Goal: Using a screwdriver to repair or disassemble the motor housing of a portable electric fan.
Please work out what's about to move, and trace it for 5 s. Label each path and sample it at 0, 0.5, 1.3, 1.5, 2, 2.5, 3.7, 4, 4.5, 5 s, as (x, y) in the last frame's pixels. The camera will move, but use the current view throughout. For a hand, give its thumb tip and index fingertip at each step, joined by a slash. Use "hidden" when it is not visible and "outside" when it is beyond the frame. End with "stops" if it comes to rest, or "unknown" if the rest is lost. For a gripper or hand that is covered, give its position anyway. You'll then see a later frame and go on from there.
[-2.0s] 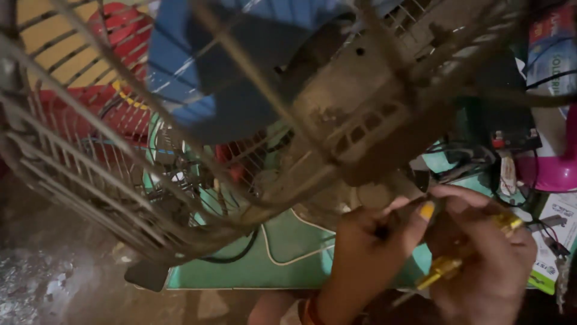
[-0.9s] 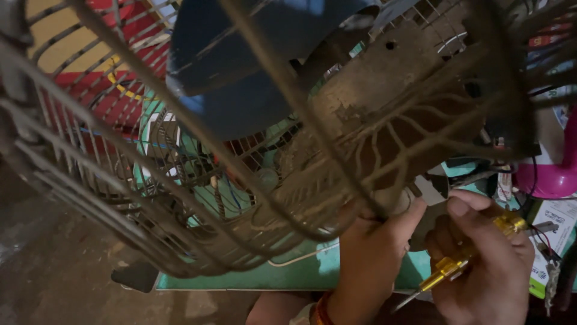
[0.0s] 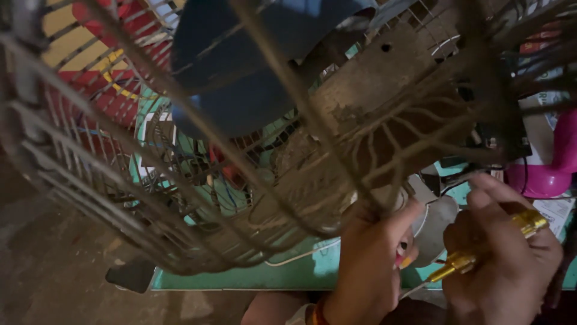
metal cage fan with blue blades: (314, 117) (318, 118) (308, 111) (306, 109) (305, 110) (307, 108) (308, 105) (305, 106) (304, 109) (308, 113)
yellow-handled screwdriver: (473, 255) (505, 263) (435, 206) (422, 205) (495, 223) (488, 222) (490, 210) (486, 213) (482, 214) (508, 219)
left hand: (416, 199)/(404, 207) (420, 202)/(414, 205) (409, 199)/(400, 215) (406, 199)/(396, 215) (410, 197)/(399, 217) (409, 194)/(402, 204) (413, 194)/(408, 194) (409, 195)/(403, 194) (409, 196)/(404, 200) (420, 204)/(411, 209)
right hand: (483, 197)/(480, 181) (475, 221)/(469, 211) (415, 206)/(410, 205) (405, 204)/(405, 213) (460, 205)/(450, 205) (465, 193)/(462, 176) (455, 188)/(458, 178) (441, 195)/(449, 184) (441, 190)/(452, 187) (458, 194)/(468, 190)

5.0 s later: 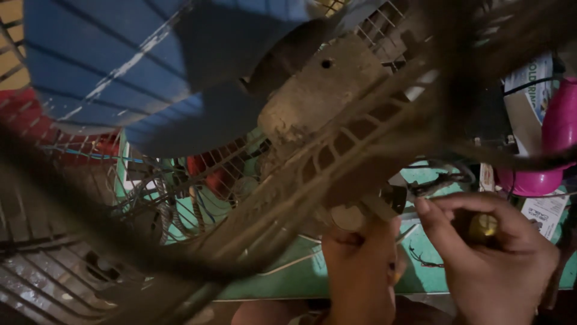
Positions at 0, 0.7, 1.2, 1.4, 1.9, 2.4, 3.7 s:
metal cage fan with blue blades: (275, 119) (284, 112) (278, 111) (279, 112) (288, 115) (280, 109) (275, 106)
yellow-handled screwdriver: (482, 228) (474, 226) (450, 233) (448, 234) (464, 238) (531, 229) (422, 171)
left hand: (392, 213)/(383, 218) (393, 204)/(390, 216) (389, 201)/(388, 221) (388, 203)/(383, 224) (393, 218)/(396, 217) (393, 202)/(381, 209) (381, 200)/(367, 206)
right hand: (432, 202)/(442, 197) (441, 202)/(431, 201) (435, 199)/(429, 220) (434, 200)/(425, 214) (445, 214)/(433, 210) (538, 205)/(496, 203) (439, 187)/(452, 189)

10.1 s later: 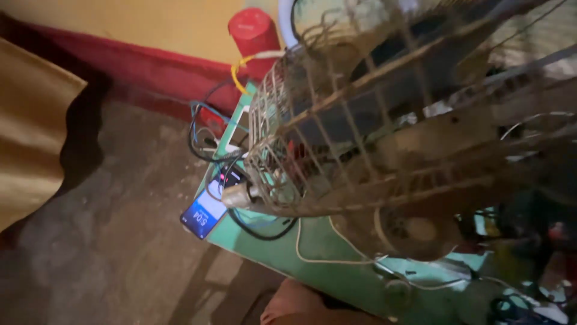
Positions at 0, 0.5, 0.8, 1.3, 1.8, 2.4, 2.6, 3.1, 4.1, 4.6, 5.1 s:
metal cage fan with blue blades: (410, 126) (410, 126) (410, 126) (380, 132) (373, 135) (384, 126) (384, 124) (382, 118) (389, 125) (389, 128) (386, 128)
yellow-handled screwdriver: (500, 248) (500, 248) (500, 248) (500, 248) (500, 248) (500, 248) (500, 248) (488, 238) (487, 234) (487, 237) (514, 242)

